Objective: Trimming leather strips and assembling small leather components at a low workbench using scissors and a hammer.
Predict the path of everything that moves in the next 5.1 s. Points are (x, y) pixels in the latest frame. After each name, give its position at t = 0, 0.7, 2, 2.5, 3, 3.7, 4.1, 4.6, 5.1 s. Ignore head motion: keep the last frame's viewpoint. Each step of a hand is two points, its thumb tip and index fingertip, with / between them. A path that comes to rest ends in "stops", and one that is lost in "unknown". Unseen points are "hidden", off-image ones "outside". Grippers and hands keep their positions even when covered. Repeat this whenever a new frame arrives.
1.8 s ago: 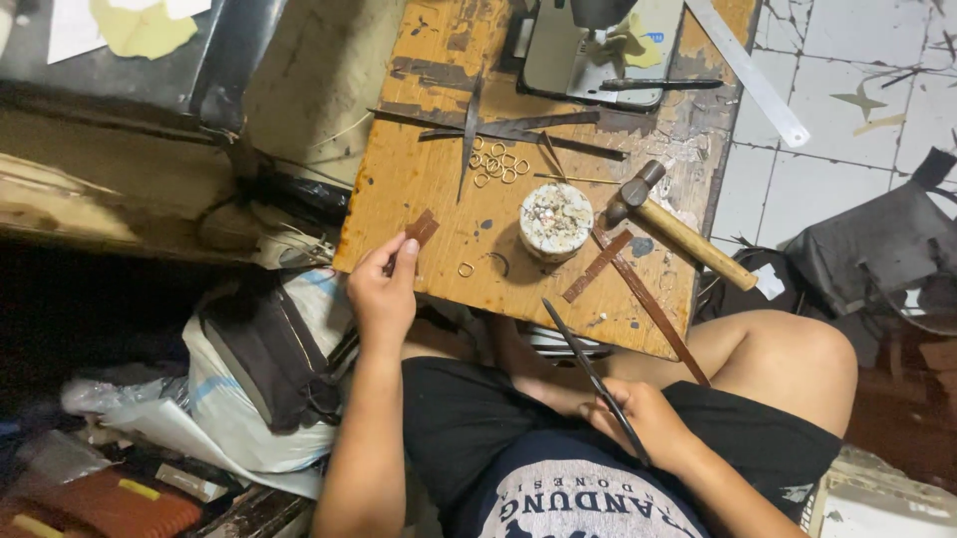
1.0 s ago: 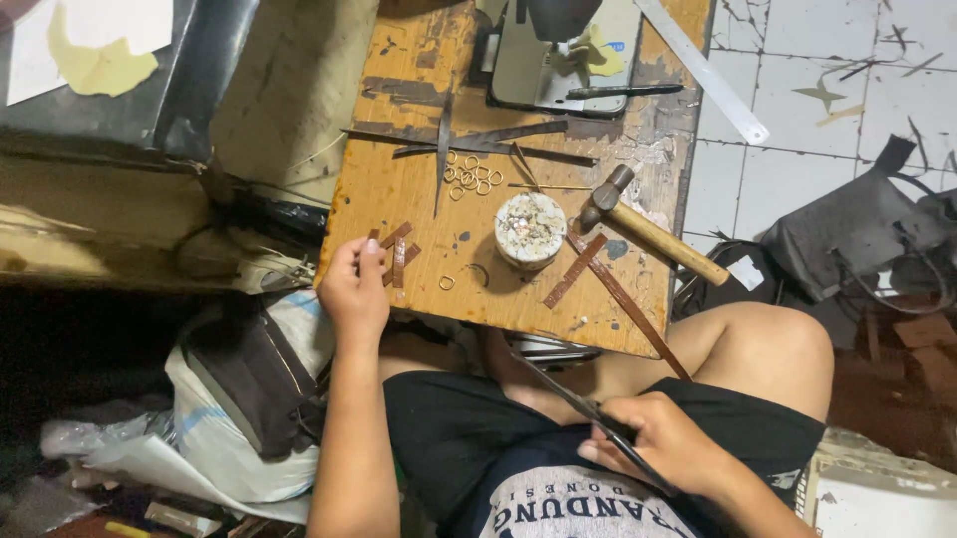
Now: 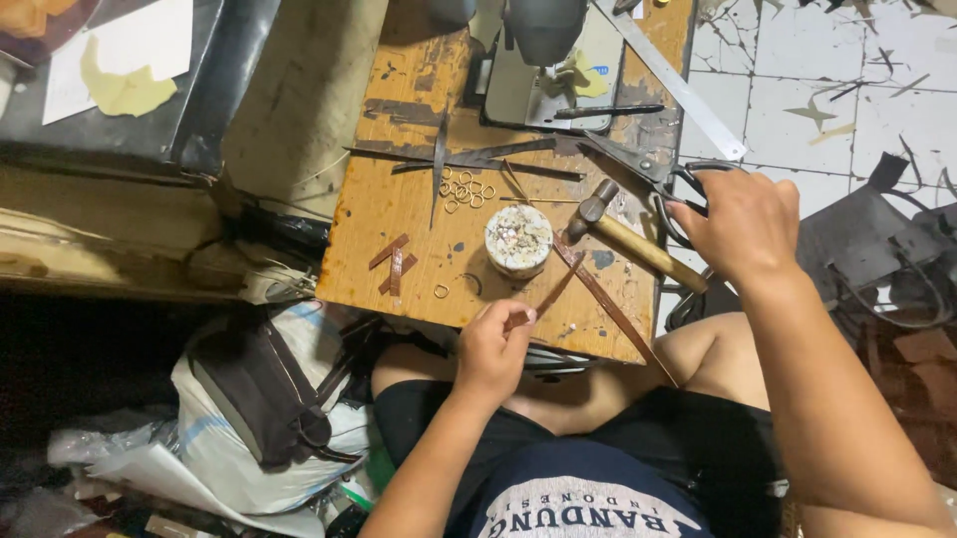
short brown leather strip: (556, 290) (569, 314) (546, 350) (547, 350) (548, 349) (548, 343) (547, 345) (551, 355) (544, 344)
small brown leather template tab: (516, 320) hidden (534, 317) (533, 317) (534, 316) (537, 332) (527, 325) (532, 343) hidden
left hand: (528, 320)/(527, 315) (545, 346)/(551, 346) (538, 333)/(528, 320) (538, 333)/(528, 322) (540, 332)/(529, 322) (552, 342)/(542, 322) (532, 332)/(525, 318) (544, 354)/(535, 335) (563, 410)/(568, 402)
right hand: (676, 205)/(700, 187) (583, 331)/(579, 299) (556, 365)/(547, 327) (559, 369)/(549, 329) (562, 371)/(549, 329) (552, 368)/(552, 346) (551, 372)/(555, 344) (573, 373)/(571, 374) (587, 415)/(580, 405)

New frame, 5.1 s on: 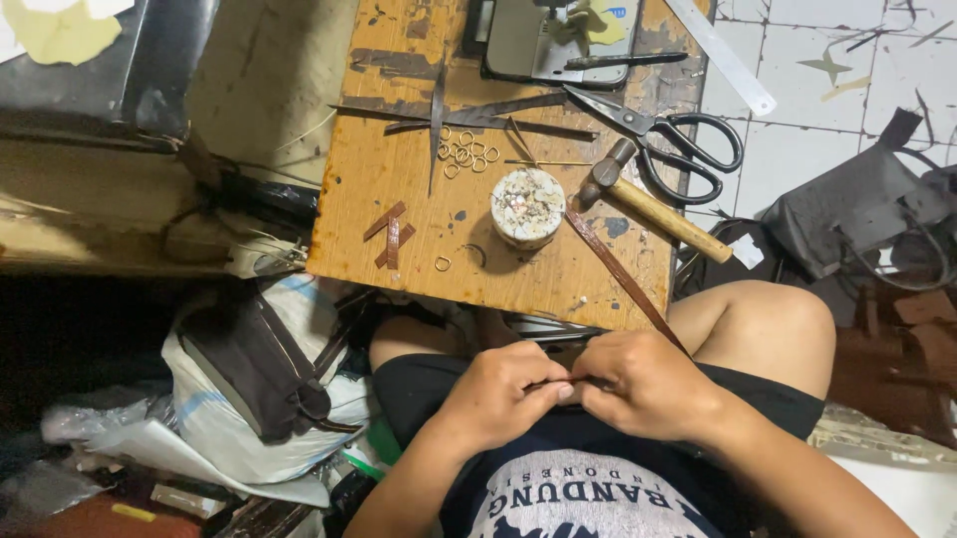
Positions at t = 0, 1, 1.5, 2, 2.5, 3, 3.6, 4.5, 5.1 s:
black-handled scissors: (655, 134) (687, 147) (605, 411) (599, 401) (682, 335) (661, 120) (657, 139) stops
long brown leather strip: (622, 279) (622, 279) (622, 279) (622, 279) (622, 279) (622, 279) (585, 231) (607, 282) (560, 349)
short brown leather strip: (542, 320) (525, 299) (560, 329) (553, 344) (496, 317) hidden hidden (421, 238) (418, 255)
left hand: (564, 390)/(568, 380) (507, 330)/(514, 323) (536, 353)/(539, 348) (546, 359)/(549, 358) (492, 325)/(503, 324) (343, 411)/(353, 408) (349, 367)/(354, 364) (423, 243)/(419, 234) (533, 336)/(548, 321)
right hand: (588, 393)/(581, 383) (727, 191)/(739, 172) (586, 430)/(601, 426) (580, 420)/(603, 428) (639, 357)/(679, 357) (676, 151)/(691, 121) (604, 262)/(599, 222) (646, 317)/(639, 301) (579, 383)/(554, 331)

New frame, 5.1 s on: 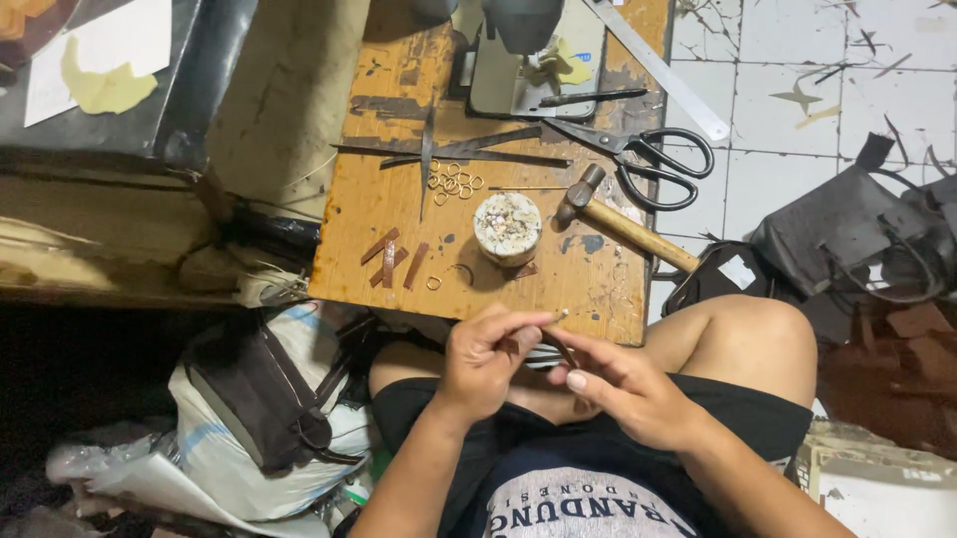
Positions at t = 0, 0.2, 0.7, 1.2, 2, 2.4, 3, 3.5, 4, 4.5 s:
long brown leather strip: (559, 344) (550, 352) (550, 355) (531, 351) (539, 401) (596, 368) (566, 345) (565, 344) (566, 347) (561, 354)
small brown leather template tab: hidden hidden hidden hidden hidden (511, 351) (554, 342) (553, 334) (553, 335) (538, 331)
left hand: (535, 335)/(549, 321) (559, 358)/(569, 335) (515, 335)/(528, 336) (389, 341)/(399, 336) (444, 368)/(458, 365) (519, 371)/(521, 346) (568, 362)/(563, 333) (562, 355)/(556, 334) (557, 353)/(556, 333) (538, 344)/(535, 325)
right hand: (581, 383)/(555, 334) (574, 365)/(557, 365) (585, 377)/(568, 375) (683, 378)/(669, 371) (640, 341)/(633, 336) (601, 359)/(589, 326) (589, 361)/(570, 343) (584, 367)/(574, 348) (584, 369)/(575, 351) (580, 374)/(572, 353)

